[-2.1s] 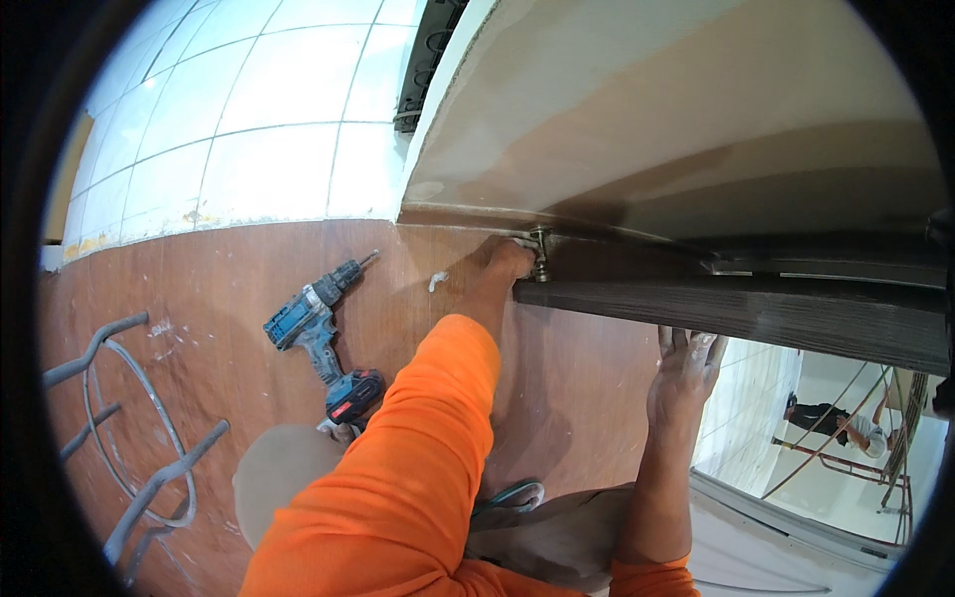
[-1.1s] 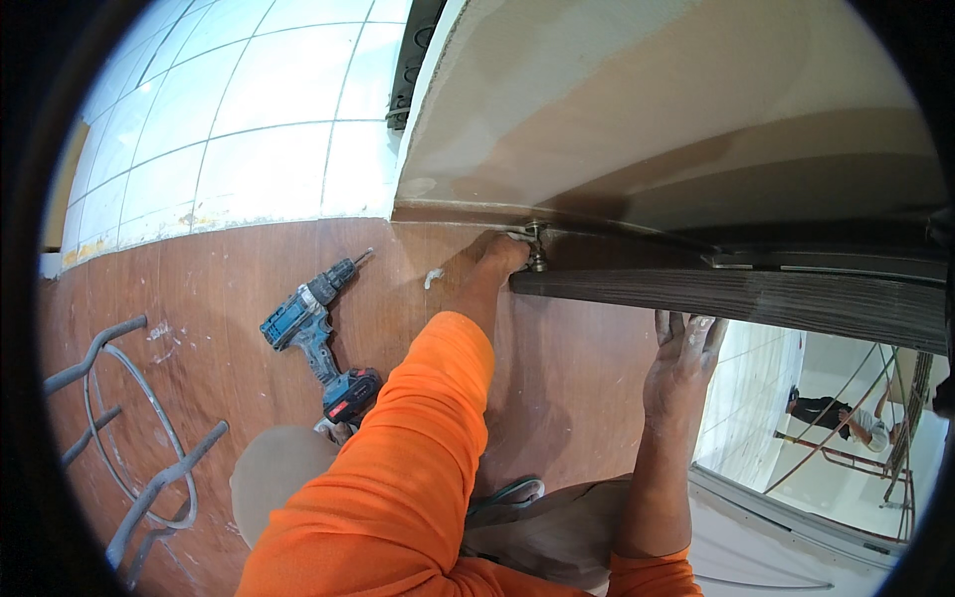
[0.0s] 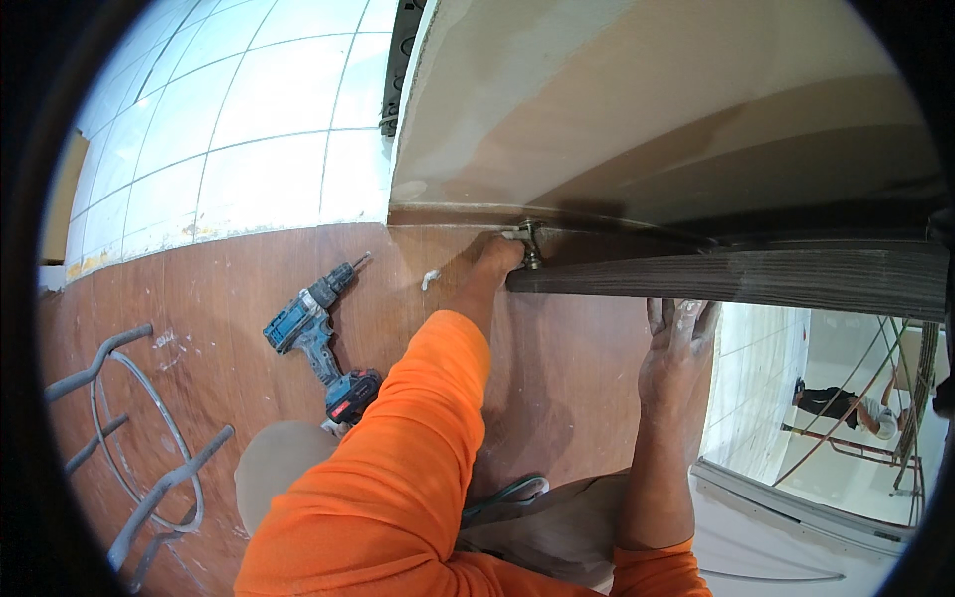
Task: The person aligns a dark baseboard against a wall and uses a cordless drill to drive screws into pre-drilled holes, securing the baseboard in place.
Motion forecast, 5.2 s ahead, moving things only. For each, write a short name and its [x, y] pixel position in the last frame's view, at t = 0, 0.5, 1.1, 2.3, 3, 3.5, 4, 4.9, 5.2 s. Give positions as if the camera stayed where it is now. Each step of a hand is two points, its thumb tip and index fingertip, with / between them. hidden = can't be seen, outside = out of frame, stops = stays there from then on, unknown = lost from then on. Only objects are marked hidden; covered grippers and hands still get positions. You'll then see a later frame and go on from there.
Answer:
dark wood-grain door: [761, 276] [760, 275] [757, 271] [763, 276] [764, 274] [785, 317] [827, 396] [822, 431] [823, 448]
left hand: [518, 245]/[512, 246] [517, 246]/[509, 250] [516, 246]/[510, 249] [519, 246]/[508, 249] [520, 245]/[510, 250] [517, 247]/[513, 242] [521, 246]/[520, 235] [518, 232]/[512, 236] [503, 227]/[486, 229]
right hand: [687, 298]/[713, 278] [689, 300]/[714, 277] [688, 296]/[715, 278] [689, 295]/[715, 275] [688, 299]/[713, 275] [688, 325]/[712, 296] [754, 396]/[748, 335] [746, 431]/[775, 415] [744, 440]/[793, 440]

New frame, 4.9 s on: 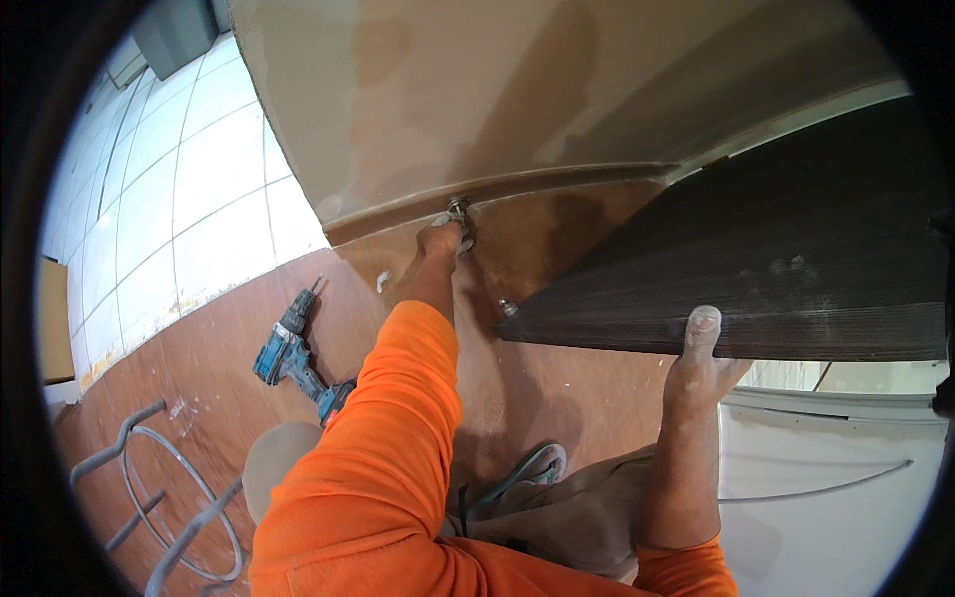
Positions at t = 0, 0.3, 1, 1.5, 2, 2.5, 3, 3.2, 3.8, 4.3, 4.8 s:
blue cordless drill: [294, 360] [294, 360] [294, 360] [296, 363] [298, 366] [305, 362] [304, 363] [304, 364] [344, 370] [464, 324] [561, 297]
dark wood-grain door: [768, 254] [787, 288] [783, 343] [774, 327] [790, 355] [769, 315] [795, 248] stops
left hand: [456, 217]/[454, 224] [445, 220]/[432, 227] [431, 218]/[421, 227] [417, 245]/[400, 235] [291, 323]/[283, 283] [309, 328]/[277, 302] [303, 334]/[274, 297] [305, 330]/[281, 302] [340, 327]/[327, 332] [444, 274]/[434, 295] [437, 207]/[433, 215]
right hand: [700, 306]/[742, 285] [707, 319]/[773, 304] [773, 452]/[785, 444] [809, 455]/[811, 453] [828, 438]/[813, 439] [838, 432]/[828, 426] [796, 305]/[798, 298] [685, 180]/[691, 170] [433, 376]/[420, 312] [469, 351]/[438, 297] [569, 304]/[551, 284]

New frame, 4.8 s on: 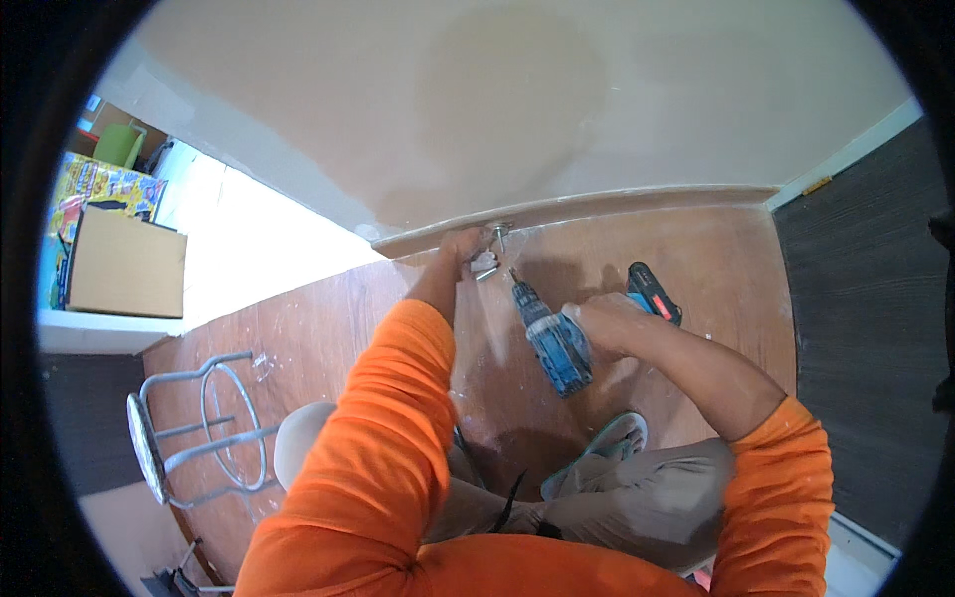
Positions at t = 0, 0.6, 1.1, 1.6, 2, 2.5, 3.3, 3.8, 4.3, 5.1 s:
blue cordless drill: [575, 336] [594, 380] [585, 370] [586, 375] [582, 374] [583, 374] [588, 363] [572, 320] [559, 315] [538, 312]
metal door stop sleeve: [486, 273] hidden hidden hidden hidden [501, 282] [508, 306] [474, 272] [457, 298] [457, 298]
round metal cover cap: [500, 228] [507, 233] [509, 237] [506, 245] [505, 250] [505, 272] [499, 296] [474, 292] [448, 288] [448, 288]
left hand: [491, 228]/[492, 235] [510, 228]/[514, 238] [508, 229]/[513, 239] [506, 238]/[511, 242] [506, 243]/[511, 247] [510, 259]/[512, 261] [516, 317]/[515, 304] [487, 272]/[478, 268] [504, 248]/[507, 261] [499, 249]/[510, 269]
right hand: [593, 345]/[580, 319] [600, 398]/[583, 343] [600, 372]/[586, 340] [602, 375]/[588, 345] [602, 382]/[585, 339] [603, 373]/[588, 344] [604, 374]/[592, 334] [588, 324]/[580, 300] [573, 316]/[564, 296] [544, 319]/[540, 297]

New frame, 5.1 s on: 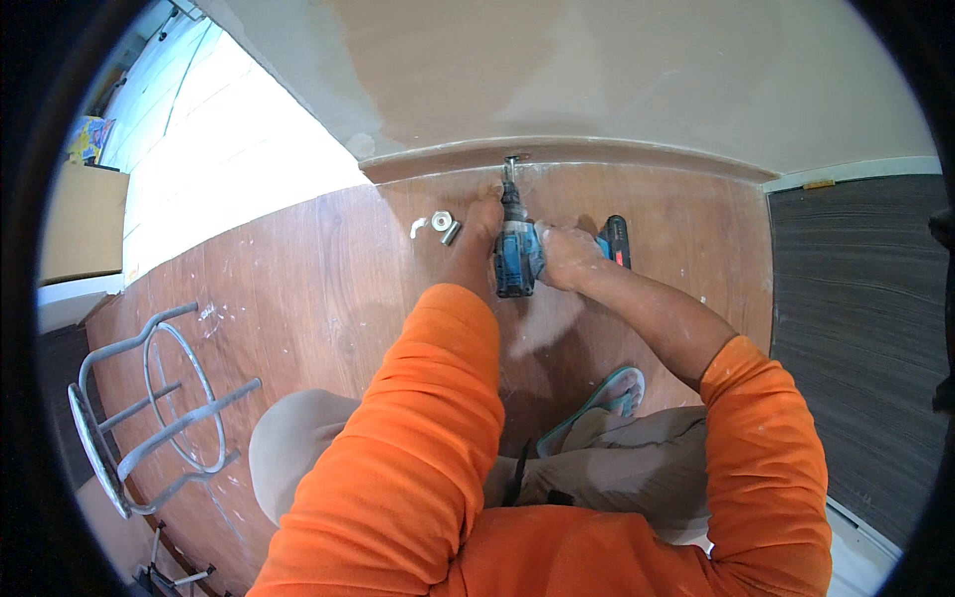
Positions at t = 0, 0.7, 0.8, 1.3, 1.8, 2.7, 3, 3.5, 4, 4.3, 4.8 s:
left hand: [495, 183]/[500, 206] [514, 194]/[519, 211] [523, 199]/[526, 221] [525, 204]/[527, 224] [528, 229]/[532, 235] [510, 189]/[523, 213] [506, 189]/[521, 214] [504, 190]/[511, 216] [501, 189]/[501, 210] stops

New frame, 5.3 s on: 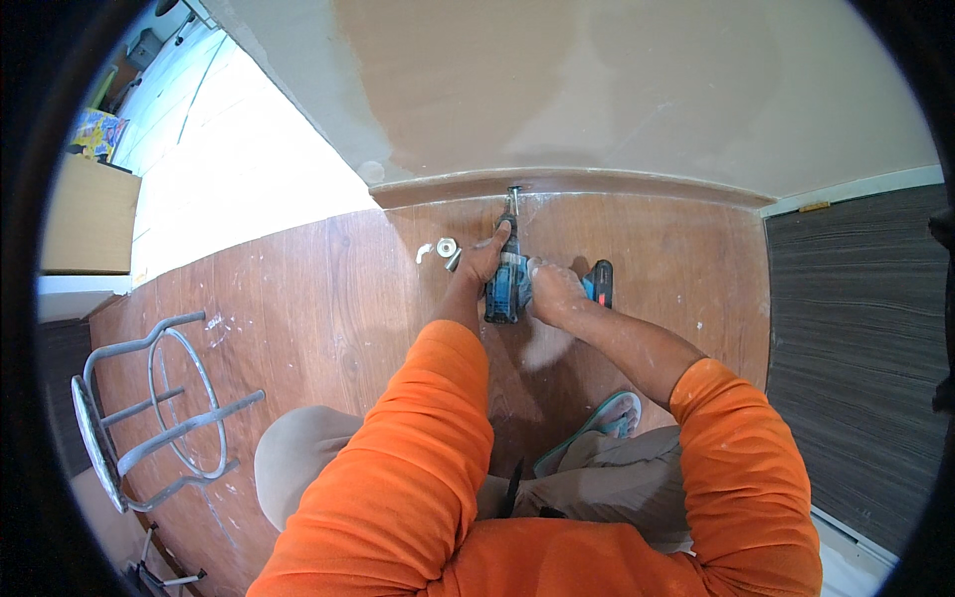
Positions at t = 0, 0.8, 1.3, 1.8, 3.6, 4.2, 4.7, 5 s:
blue cordless drill: [516, 285] [520, 304] [539, 295] [544, 280] [556, 295] [542, 279] stops
left hand: [506, 226]/[506, 248] [495, 203]/[495, 221] [475, 224]/[467, 226] [503, 213]/[483, 217] [501, 194]/[508, 194] [528, 210]/[531, 210] stops
right hand: [539, 294]/[538, 276] [546, 306]/[536, 288] [563, 306]/[554, 279] [568, 295]/[562, 271] [579, 304]/[570, 276] [563, 296]/[560, 261] stops

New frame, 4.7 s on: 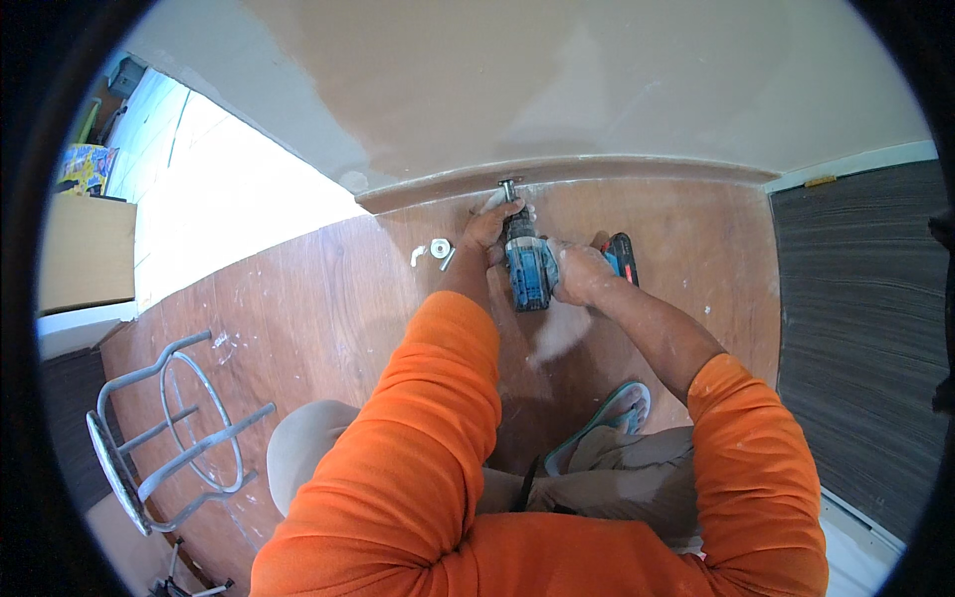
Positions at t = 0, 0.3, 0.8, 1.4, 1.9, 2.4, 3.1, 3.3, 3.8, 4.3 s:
blue cordless drill: [537, 269] [536, 268] [536, 268] [534, 267] [538, 268] [553, 286] [565, 292] stops
left hand: [520, 200]/[524, 200] [520, 201]/[523, 202] [520, 199]/[522, 200] [519, 198]/[526, 202] [504, 187]/[515, 195] [496, 187]/[503, 187] stops
right hand: [562, 286]/[558, 252] [560, 287]/[558, 254] [556, 283]/[552, 254] [551, 281]/[547, 260] [559, 283]/[553, 252] [573, 298]/[569, 269] [584, 299]/[573, 269] stops

